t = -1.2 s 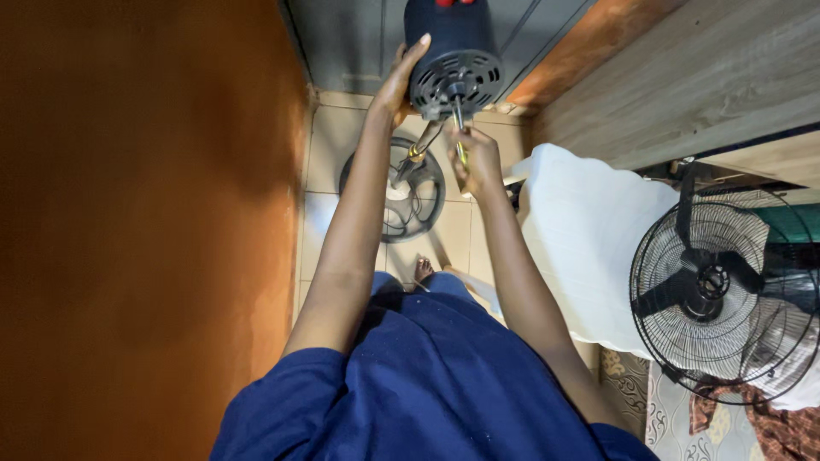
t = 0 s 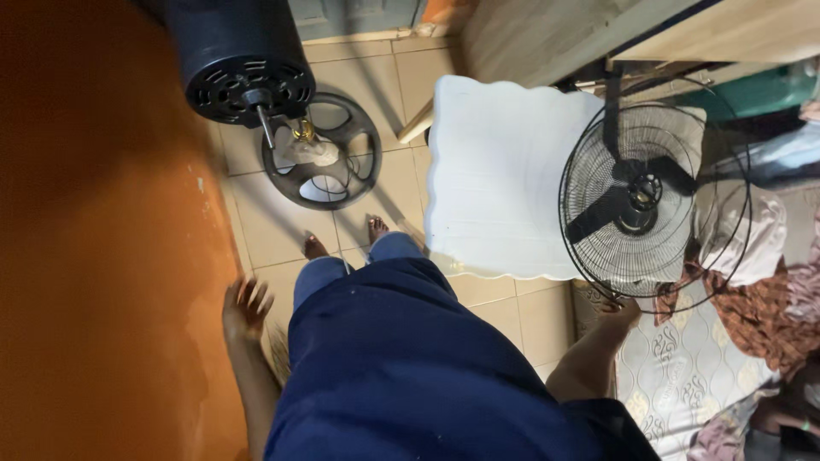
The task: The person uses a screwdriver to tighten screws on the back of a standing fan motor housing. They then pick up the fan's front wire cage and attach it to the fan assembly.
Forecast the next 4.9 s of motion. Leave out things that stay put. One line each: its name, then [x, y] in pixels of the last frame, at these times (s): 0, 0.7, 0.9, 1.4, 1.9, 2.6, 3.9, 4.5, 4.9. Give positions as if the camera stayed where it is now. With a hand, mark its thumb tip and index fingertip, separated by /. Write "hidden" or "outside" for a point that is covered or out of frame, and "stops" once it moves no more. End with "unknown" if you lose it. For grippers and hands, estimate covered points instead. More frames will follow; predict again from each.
yellow-handled screwdriver: [644, 311] [573, 353] [546, 341] [584, 344] [597, 310] [459, 127] [459, 120] [443, 105] [448, 136]
black wire fan cage with open hub: [647, 192] [647, 192] [647, 192] [543, 202] [526, 208] [217, 120] [281, 127] [235, 79] [228, 102]
left hand: [230, 282]/[240, 274] [301, 286]/[304, 276] [317, 291]/[317, 279] [453, 221]/[435, 208] [417, 231]/[423, 211] [91, 225]/[114, 219] [98, 196]/[121, 189] [83, 172]/[110, 166] [89, 206]/[112, 197]
right hand: [624, 282]/[625, 276] [560, 333]/[564, 320] [542, 325]/[548, 311] [570, 327]/[573, 331] [594, 304]/[594, 300] [442, 122]/[438, 116] [429, 112]/[438, 99] [415, 100]/[423, 88] [421, 126]/[428, 112]

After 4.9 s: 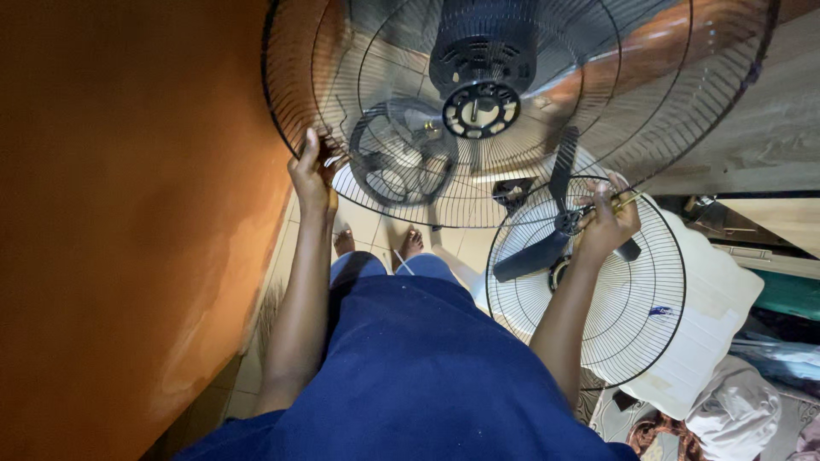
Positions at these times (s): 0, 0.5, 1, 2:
yellow-handled screwdriver: [620, 204] [608, 184] [611, 156] [675, 109]
black wire fan cage with open hub: [484, 102] [486, 89] [480, 72] [464, 78]
left hand: [311, 133]/[326, 132] [331, 113]/[344, 117] [326, 96]/[340, 94] [359, 145]/[373, 142]
right hand: [600, 186]/[610, 176] [586, 171]/[595, 165] [587, 144]/[597, 138] [642, 101]/[648, 101]

